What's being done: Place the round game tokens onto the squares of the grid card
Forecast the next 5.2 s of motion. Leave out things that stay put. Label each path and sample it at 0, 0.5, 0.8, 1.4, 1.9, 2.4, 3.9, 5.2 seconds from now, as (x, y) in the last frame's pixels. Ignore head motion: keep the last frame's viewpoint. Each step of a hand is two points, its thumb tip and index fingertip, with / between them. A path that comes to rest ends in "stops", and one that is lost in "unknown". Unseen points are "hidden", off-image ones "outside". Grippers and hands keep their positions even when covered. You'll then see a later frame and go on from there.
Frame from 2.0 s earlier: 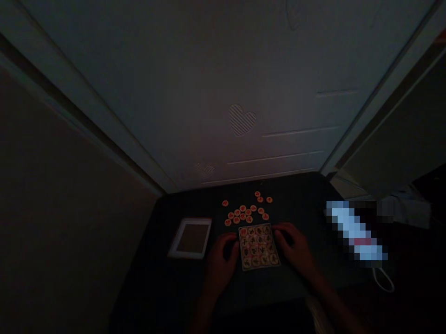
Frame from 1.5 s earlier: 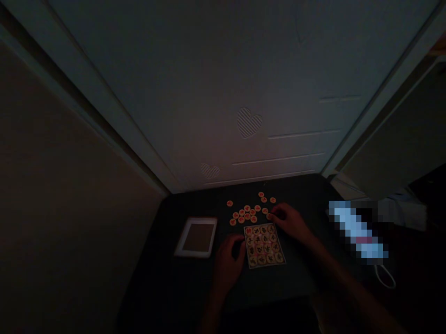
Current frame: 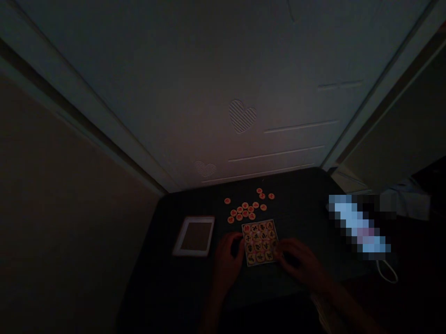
round orange token: (231, 220) (231, 220) (231, 220) (231, 220) (231, 220) (231, 220) (231, 219) (256, 248)
left hand: (242, 242)/(243, 237) (242, 241)/(243, 236) (242, 241)/(243, 236) (242, 241)/(244, 237) (242, 241)/(244, 237) (242, 241)/(244, 237) (231, 221)/(233, 213) (261, 251)/(261, 245)
right hand: (281, 259)/(275, 253) (282, 261)/(274, 255) (283, 263)/(274, 254) (283, 263)/(273, 253) (283, 264)/(273, 254) (283, 261)/(274, 253) (286, 228)/(281, 227) (286, 229)/(281, 227)

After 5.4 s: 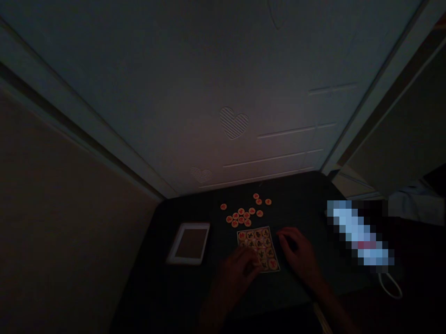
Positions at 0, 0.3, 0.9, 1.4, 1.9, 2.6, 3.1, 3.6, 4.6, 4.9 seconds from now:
round orange token: (229, 219) (229, 219) (229, 219) (229, 219) (229, 218) (228, 220) (262, 262) (262, 263) stops
left hand: (258, 267)/(260, 264) (258, 269)/(261, 268) (257, 274)/(260, 273) (231, 238)/(232, 231) (228, 225)/(232, 221) (228, 225)/(226, 221) (261, 267)/(264, 265) (264, 268)/(265, 266) (259, 279)/(262, 263) (260, 275)/(264, 260)

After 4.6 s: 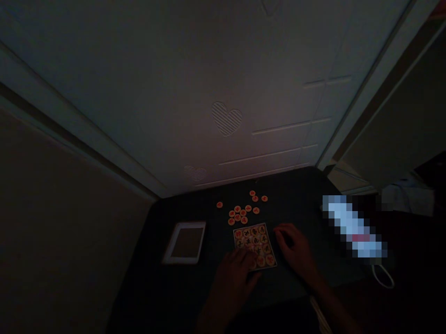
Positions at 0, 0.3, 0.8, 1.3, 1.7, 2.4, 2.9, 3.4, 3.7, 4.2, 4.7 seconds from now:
round orange token: (220, 204) (220, 204) (220, 204) (220, 204) (220, 205) hidden hidden (267, 249) stops
left hand: (256, 275)/(259, 260) (257, 272)/(261, 256) (257, 272)/(262, 259) (225, 220)/(227, 213) (222, 207)/(224, 204) (263, 249)/(267, 246) (265, 250)/(269, 249) (242, 250)/(244, 243) (232, 252)/(233, 247) (235, 253)/(236, 248) (235, 254)/(236, 250)
right hand: (278, 233)/(274, 231) (278, 233)/(273, 231) (278, 233)/(273, 231) (278, 233)/(273, 232) (278, 233)/(273, 231) (278, 234)/(273, 232) (278, 233)/(274, 232) (274, 243)/(267, 240) (272, 255)/(262, 248) (273, 238)/(266, 233) (254, 199)/(251, 196)

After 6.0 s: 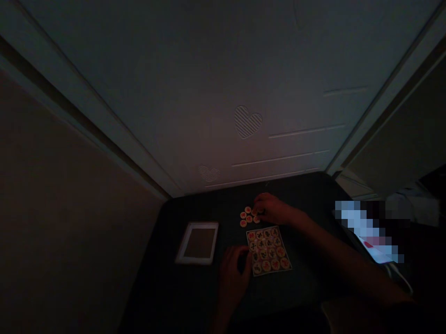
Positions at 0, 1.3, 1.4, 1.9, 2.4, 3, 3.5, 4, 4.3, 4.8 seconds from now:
round orange token: (256, 220) (257, 217) (262, 217) (275, 238) stops
left hand: (249, 255)/(250, 252) (250, 255)/(250, 252) (250, 255)/(250, 252) (250, 255)/(250, 251) (250, 255)/(250, 251) (250, 254)/(250, 251) (249, 254)/(248, 249) (240, 229)/(239, 223) (244, 224)/(244, 218) (240, 225)/(237, 219)
right hand: (259, 219)/(254, 216) (259, 219)/(259, 219) (264, 221)/(263, 221) (280, 243)/(274, 239) (283, 248)/(273, 245) (283, 253)/(273, 248) (286, 252)/(279, 247) (297, 238)/(290, 235) stops

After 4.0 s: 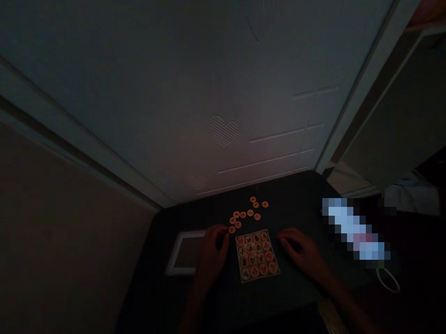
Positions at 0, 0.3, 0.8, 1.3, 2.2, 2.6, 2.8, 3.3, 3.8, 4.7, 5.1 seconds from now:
round orange token: (232, 229) (232, 229) (226, 230) (235, 250) (230, 229) stops
round orange token: (257, 217) (257, 217) (257, 217) (257, 217) (257, 217) (257, 217) (257, 217) hidden hidden (260, 229) (261, 236)
left hand: (227, 236)/(227, 230) (232, 231)/(232, 225) (228, 232)/(225, 226) (235, 254)/(234, 250) (231, 231)/(231, 229) (231, 234)/(232, 230) (227, 244)/(228, 239) (230, 259)/(231, 254) stops
right hand: (283, 241)/(277, 239) (284, 240)/(278, 238) (283, 239)/(277, 237) (283, 239)/(278, 238) (283, 239)/(278, 238) (282, 239)/(277, 238) (281, 235)/(276, 234) (252, 217)/(249, 214) (251, 219)/(249, 214) (262, 233)/(257, 232) (263, 240)/(260, 239)

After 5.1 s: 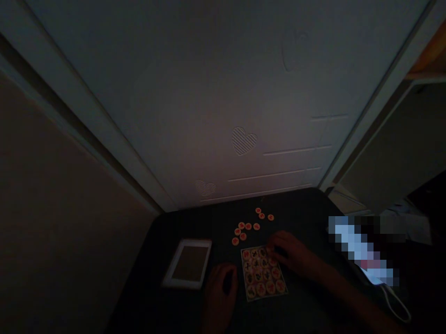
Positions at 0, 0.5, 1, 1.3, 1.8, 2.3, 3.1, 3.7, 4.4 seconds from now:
round orange token: (256, 226) (256, 226) (256, 226) (256, 226) (256, 226) (256, 226) (255, 226) (251, 262) (250, 285)
left hand: (234, 273)/(237, 270) (235, 273)/(237, 270) (235, 273)/(236, 270) (235, 273)/(237, 270) (235, 273)/(237, 270) (235, 272)/(236, 269) (261, 228)/(260, 227) (254, 266)/(254, 263) (253, 293)/(256, 289)
right hand: (272, 254)/(268, 254) (275, 256)/(267, 252) (273, 266)/(265, 260) (276, 264)/(268, 259) (276, 264)/(267, 252) (283, 261)/(276, 253) (291, 252)/(285, 251) stops

